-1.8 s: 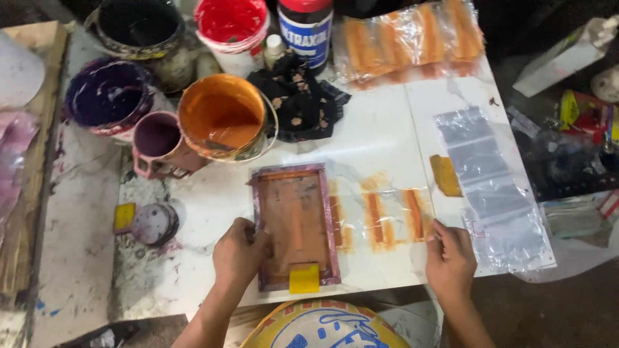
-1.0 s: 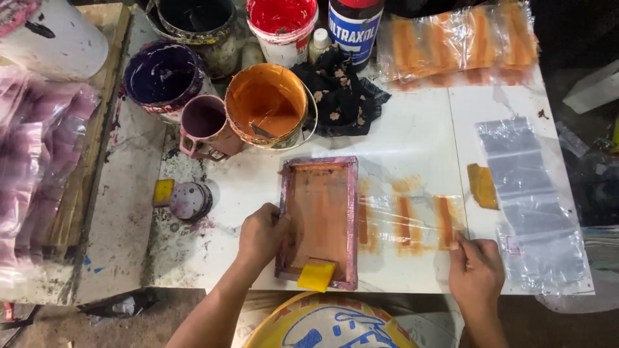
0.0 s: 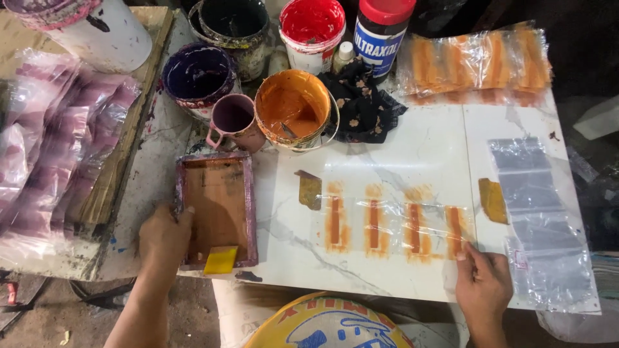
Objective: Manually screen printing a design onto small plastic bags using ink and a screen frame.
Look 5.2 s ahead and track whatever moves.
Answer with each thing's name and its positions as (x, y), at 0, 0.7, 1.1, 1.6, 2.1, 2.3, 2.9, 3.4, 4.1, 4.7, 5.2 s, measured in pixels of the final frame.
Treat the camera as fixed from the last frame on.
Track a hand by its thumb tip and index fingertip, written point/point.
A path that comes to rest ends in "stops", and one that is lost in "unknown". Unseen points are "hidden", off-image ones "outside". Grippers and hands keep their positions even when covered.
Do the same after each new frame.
clear plastic bag strip with orange stripes: (394, 226) (389, 227) (394, 225) (395, 226) (397, 225) (399, 224) (467, 158) (491, 65) (488, 56) (479, 62) (479, 62)
black floral rag: (363, 104) (363, 104) (363, 104) (363, 104) (363, 104) (363, 104) (363, 104) (363, 104) (363, 104) (357, 105) (430, 120)
left hand: (188, 209)/(174, 215) (312, 218)/(310, 198) (317, 207)/(315, 209) (313, 206)/(312, 211) (319, 212)/(320, 197) (323, 214)/(317, 201) (385, 151)/(386, 151) (416, 54)/(415, 50) (411, 63)/(419, 34) (390, 234)/(390, 217) (333, 226)/(329, 209)
right hand: (463, 256)/(468, 246) (472, 239)/(478, 227) (473, 235)/(470, 231) (481, 236)/(479, 235) (483, 238)/(485, 229) (489, 237)/(492, 228) (560, 166)/(560, 160) (572, 71)/(571, 65) (552, 71)/(583, 36) (366, 124)/(368, 97) (463, 111)/(478, 98)

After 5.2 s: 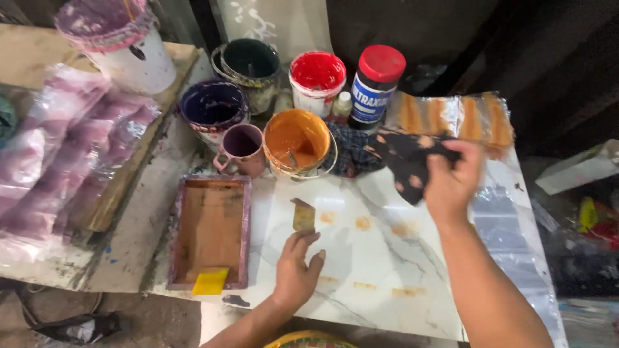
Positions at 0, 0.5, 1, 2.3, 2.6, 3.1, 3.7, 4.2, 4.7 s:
black floral rag: (411, 161) (430, 249) (400, 211) (360, 214) (357, 234) (372, 219) (363, 224) (425, 246) (349, 280)
left hand: (320, 253)/(317, 236) (316, 264)/(313, 246) (306, 270)/(298, 244) (302, 268)/(289, 241) stops
right hand: (438, 156)/(449, 146) (418, 243)/(432, 223) (373, 200)/(385, 178) (330, 207)/(336, 189) (321, 237)/(328, 210) (341, 218)/(345, 198) (329, 229)/(334, 205) (395, 237)/(406, 216) (312, 291)/(315, 259)

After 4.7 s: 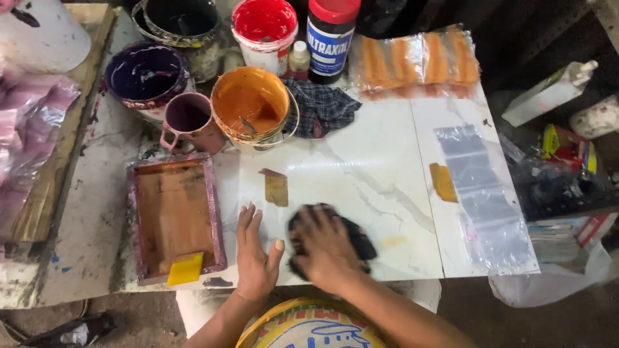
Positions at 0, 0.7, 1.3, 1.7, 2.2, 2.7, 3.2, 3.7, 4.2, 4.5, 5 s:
black floral rag: (331, 242) (317, 232) (349, 251) (336, 249) (376, 242) (356, 232) (285, 234) (273, 246) (319, 245) (274, 250) (407, 241)
left hand: (279, 243)/(259, 214) (282, 250)/(266, 214) (318, 254)/(312, 225) (290, 251)/(284, 229) (370, 282)/(364, 230) (352, 271)/(339, 220) (308, 290)/(270, 242) (227, 304)/(220, 286) (216, 311)/(209, 290) (213, 311)/(207, 292) (222, 304)/(217, 284)
right hand: (295, 259)/(293, 227) (283, 250)/(280, 211) (358, 269)/(360, 238) (381, 262)/(379, 249) (374, 280)/(377, 244) (358, 261)/(357, 228) (276, 253)/(271, 227) (263, 274)/(240, 248) (285, 271)/(287, 238) (250, 298)/(234, 271) (389, 240)/(381, 227)

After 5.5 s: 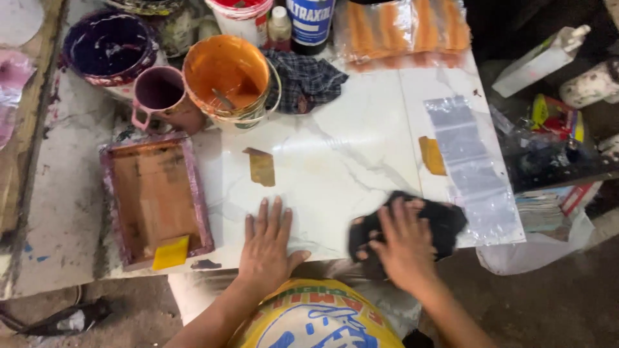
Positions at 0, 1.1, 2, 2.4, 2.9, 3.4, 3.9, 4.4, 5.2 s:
black floral rag: (406, 232) (390, 201) (358, 232) (393, 227) (415, 220) (401, 224) (378, 158) (353, 180) (392, 125)
left hand: (308, 249)/(289, 208) (316, 239)/(292, 198) (308, 230)/(276, 192) (346, 220)/(333, 177) (353, 257)/(353, 207) (365, 194)/(353, 154) (316, 237)/(295, 199) stops
right hand: (372, 242)/(382, 209) (360, 208)/(361, 177) (335, 251)/(321, 236) (420, 223)/(415, 219) (450, 222)/(450, 219) (426, 219)/(440, 199) (372, 161)/(370, 138) (345, 184)/(332, 164) (370, 120)/(384, 98)

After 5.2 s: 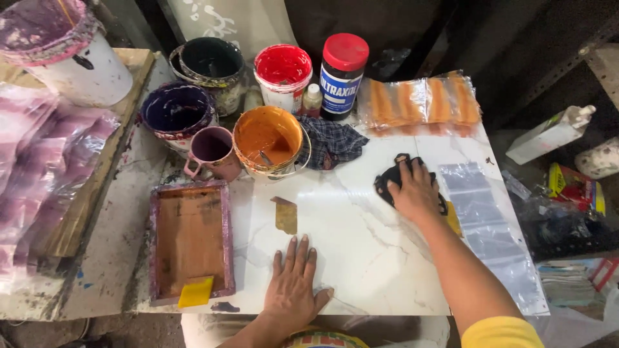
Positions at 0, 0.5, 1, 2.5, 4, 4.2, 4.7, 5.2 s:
black floral rag: (410, 186) (339, 243) (393, 285) (315, 251) (335, 142) (330, 155) stops
dark plaid rag: (332, 143) (332, 143) (332, 143) (343, 169) (388, 235) (382, 248) (385, 244) (365, 236)
left hand: (334, 288)/(314, 248) (336, 289)/(309, 245) (353, 239)/(338, 211) (305, 240)/(307, 229) (352, 159)/(323, 135) (375, 211)/(352, 177) (344, 250)/(359, 243) (336, 263)/(330, 227)
right hand: (390, 180)/(403, 161) (313, 258)/(304, 224) (378, 280)/(374, 270) (334, 196)/(337, 186) (381, 271)/(389, 261) (395, 258)/(409, 227) (425, 254)/(424, 244) (347, 248)/(353, 216)

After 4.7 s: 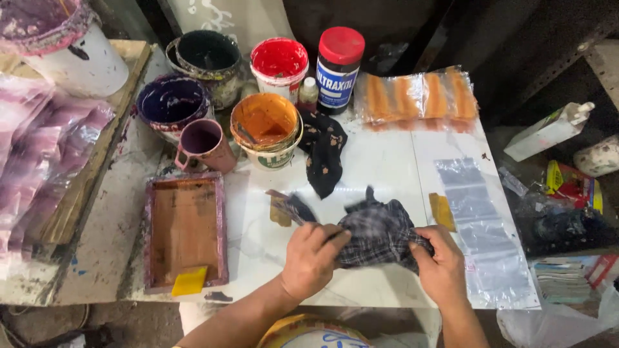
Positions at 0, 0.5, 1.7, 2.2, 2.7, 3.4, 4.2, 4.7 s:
dark plaid rag: (372, 234) (355, 227) (401, 234) (323, 235) (382, 236) (404, 273) (403, 280) (388, 215)
left hand: (331, 239)/(346, 232) (326, 254)/(321, 218) (340, 201)/(331, 178) (318, 266)/(302, 225) (313, 277)/(317, 233) (327, 267)/(315, 232) (307, 260)/(293, 228) (315, 262)/(301, 229)
right hand: (414, 245)/(413, 235) (338, 238)/(345, 208) (394, 231)/(391, 204) (298, 252)/(292, 223) (375, 222)/(387, 195) (389, 265)/(413, 239) (377, 276)/(392, 247) (377, 200)/(394, 175)

